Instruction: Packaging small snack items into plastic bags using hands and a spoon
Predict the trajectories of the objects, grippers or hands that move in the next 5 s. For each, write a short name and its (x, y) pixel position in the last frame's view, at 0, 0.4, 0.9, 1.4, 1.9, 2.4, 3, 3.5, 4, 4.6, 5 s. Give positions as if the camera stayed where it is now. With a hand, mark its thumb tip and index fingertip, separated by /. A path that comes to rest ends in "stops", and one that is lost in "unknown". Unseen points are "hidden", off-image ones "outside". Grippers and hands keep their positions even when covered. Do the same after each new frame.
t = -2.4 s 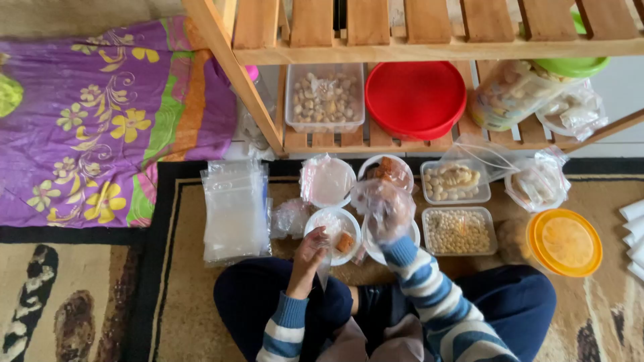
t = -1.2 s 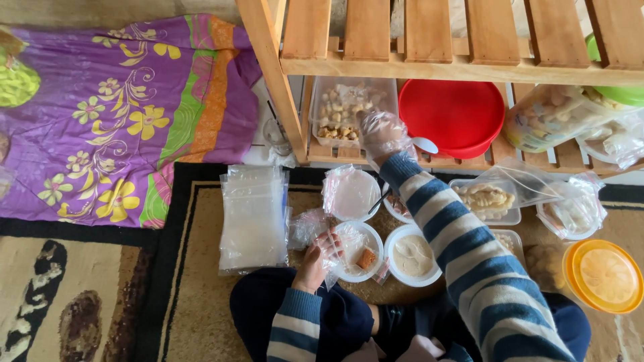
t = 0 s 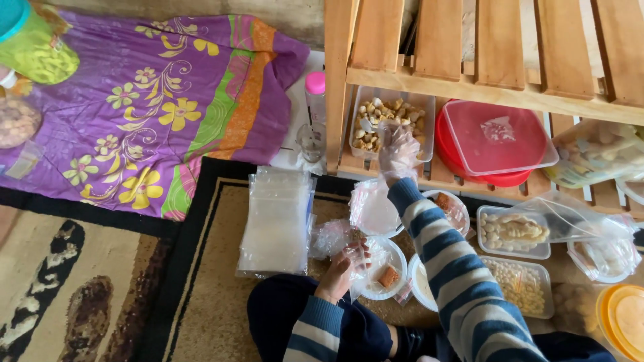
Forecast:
white plastic spoon: (385, 131) (383, 135) (384, 135) (413, 194) outside (489, 361) (471, 244) (435, 150) (412, 130) (416, 133) (428, 219)
small clear zip bag: (355, 265) (358, 263) (358, 264) (358, 279) outside outside (403, 328) (349, 281) (358, 287) (358, 291) (382, 316)
small golden snack piece: hidden hidden hidden (379, 192) outside outside (403, 349) (380, 321) (361, 298) (362, 306) (385, 338)
left hand: (347, 260)/(363, 243) (350, 259)/(366, 244) (349, 261)/(367, 240) (329, 266)/(357, 239) (376, 341)/(423, 317) outside/(461, 312) (394, 298)/(405, 267) (336, 260)/(350, 240) (348, 264)/(363, 246) (333, 266)/(360, 243) (346, 285)/(389, 265)
right hand: (390, 125)/(386, 128) (399, 129)/(393, 131) (410, 137)/(407, 138) (447, 183)/(452, 177) (532, 318)/(542, 346) (565, 335)/(539, 300) (514, 208)/(497, 212) (441, 158)/(444, 138) (411, 140)/(413, 141) (440, 133)/(441, 139) (466, 206)/(464, 210)

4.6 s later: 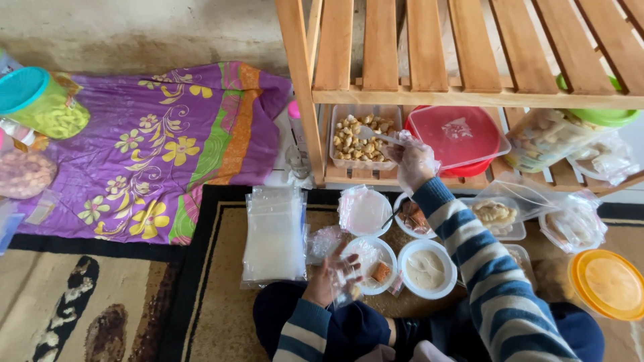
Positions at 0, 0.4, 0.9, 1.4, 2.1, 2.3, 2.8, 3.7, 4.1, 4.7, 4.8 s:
white plastic spoon: (382, 137) (391, 199) (441, 293) outside (435, 361) (426, 290) (404, 163) (373, 138) (373, 139) (396, 182) (401, 203)
small clear zip bag: (349, 279) (369, 293) (393, 349) outside (412, 338) (399, 325) (327, 281) (329, 269) (329, 270) (360, 287) (367, 299)
small golden snack piece: (354, 292) (374, 312) outside hidden hidden hidden hidden hidden hidden hidden hidden
small golden snack piece: hidden (354, 204) (397, 320) outside hidden hidden hidden hidden hidden hidden hidden
small golden snack piece: hidden hidden hidden hidden hidden hidden hidden hidden hidden (375, 188) (378, 211)
left hand: (323, 257)/(348, 238) (333, 267)/(370, 248) (358, 317)/(414, 306) (386, 334)/(440, 310) (385, 319)/(438, 301) (369, 307)/(419, 280) (303, 266)/(330, 245) (309, 256)/(333, 239) (308, 256)/(332, 240) (332, 260)/(369, 248) (341, 266)/(384, 253)
right hand: (403, 135)/(403, 139) (418, 183)/(418, 187) (464, 256)/(456, 260) (466, 328)/(449, 328) (432, 319)/(425, 320) (433, 253)/(431, 250) (433, 142)/(432, 150) (394, 133)/(387, 137) (394, 139)/(395, 138) (428, 161)/(426, 169) (432, 175)/(431, 182)

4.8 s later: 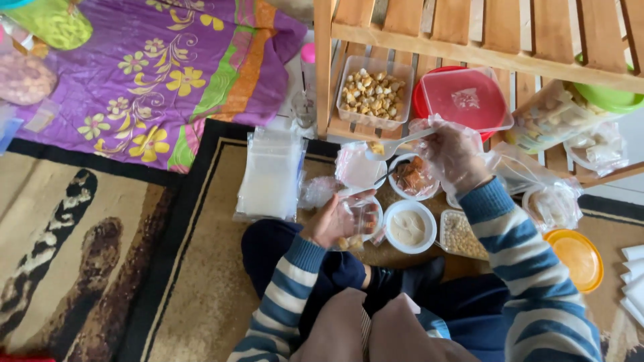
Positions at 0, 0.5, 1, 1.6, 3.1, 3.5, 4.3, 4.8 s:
white plastic spoon: (399, 142) (426, 218) (435, 243) (430, 139) (392, 94) (391, 91) (396, 117) (405, 189)
small clear zip bag: (351, 226) (381, 266) (395, 267) (341, 236) (322, 205) (322, 206) (329, 215) (369, 236)
small golden snack piece: (376, 148) (394, 242) (400, 274) hidden hidden hidden hidden hidden
small golden snack piece: hidden hidden hidden hidden hidden hidden (372, 116) (376, 205)
left hand: (333, 193)/(374, 190) (376, 228)/(412, 234) (395, 236)/(424, 241) (327, 210)/(356, 202) (310, 184)/(333, 182) (312, 185)/(334, 183) (319, 190)/(340, 187) (348, 203)/(384, 199)
right hand: (434, 118)/(432, 125) (442, 189)/(441, 196) (441, 214)/(432, 218) (460, 132)/(460, 131) (405, 85)/(406, 89) (404, 82)/(403, 84) (421, 111)/(426, 113) (427, 162)/(430, 165)

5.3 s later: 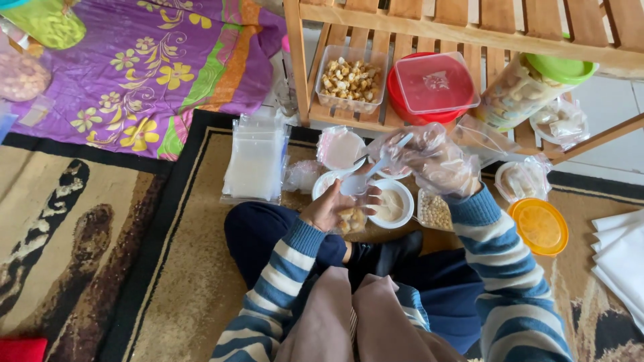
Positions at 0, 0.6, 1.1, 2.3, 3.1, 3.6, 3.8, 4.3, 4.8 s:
white plastic spoon: (377, 166) (419, 133) (438, 118) (416, 92) (363, 71) (363, 81) stops
clear square container lid: (437, 83) (437, 78) (436, 81) (356, 73) stops
small clear zip bag: (353, 209) (291, 200) (294, 190) (293, 192) (294, 190) (321, 179) (356, 182) (393, 200) (397, 213)
left hand: (334, 179)/(372, 168) (273, 177)/(298, 170) (275, 173)/(302, 165) (274, 177)/(302, 170) (275, 174)/(303, 168) (301, 162)/(323, 151) (349, 175)/(366, 146) (400, 198)/(387, 167) (396, 201)/(395, 197)
right hand: (379, 158)/(373, 149) (407, 109)/(414, 98) (408, 94)/(410, 97) (396, 88)/(391, 82) (350, 93)/(342, 70) (362, 135)/(361, 129) (369, 184)/(371, 179) (401, 203)/(407, 191) (417, 204)/(415, 201)

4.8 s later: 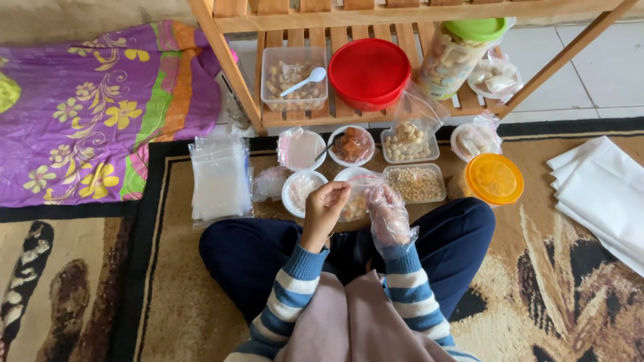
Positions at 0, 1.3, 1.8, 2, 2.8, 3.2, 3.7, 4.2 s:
small clear zip bag: (355, 199) (344, 212) (340, 215) (335, 216) (341, 214) (340, 204) (332, 196) (299, 185)
left hand: (349, 188)/(349, 184) (340, 205)/(339, 202) (331, 206)/(326, 205) (325, 202)/(321, 203) (337, 200)/(334, 202) (339, 192)/(337, 192) (327, 181)/(327, 190) (285, 181)/(282, 186)
right hand: (373, 185)/(370, 183) (356, 198)/(359, 199) (355, 198)/(354, 202) (346, 199)/(349, 199) (346, 204)/(353, 191) (341, 188)/(348, 190) (348, 181)/(357, 182) (357, 162)/(368, 159)

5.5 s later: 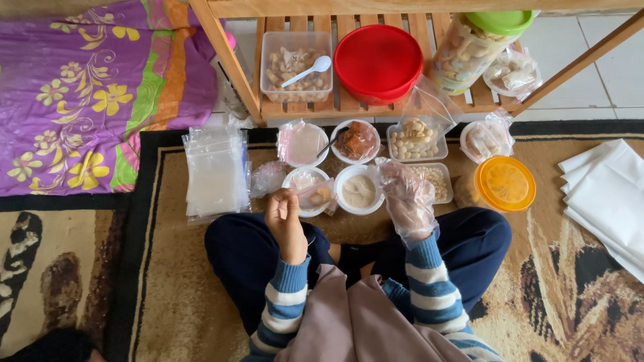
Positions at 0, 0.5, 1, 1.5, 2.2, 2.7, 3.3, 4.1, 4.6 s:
small clear zip bag: (312, 196) (344, 194) (362, 179) (363, 192) (350, 210) (347, 216) (357, 210) (353, 200) (356, 194)
left hand: (297, 194)/(295, 198) (338, 189)/(328, 179) (356, 186)/(353, 178) (371, 204)/(366, 195) (337, 198)/(339, 198) (337, 206)/(336, 205) (349, 209)/(344, 195) (341, 183)/(338, 182) (344, 185)/(339, 173)
right hand: (379, 182)/(383, 173) (348, 188)/(355, 168) (364, 169)/(379, 156) (381, 175)/(380, 182) (373, 196)/(376, 186) (369, 202)/(369, 191) (378, 192)/(374, 200) (359, 196)/(371, 180) (340, 202)/(344, 185)

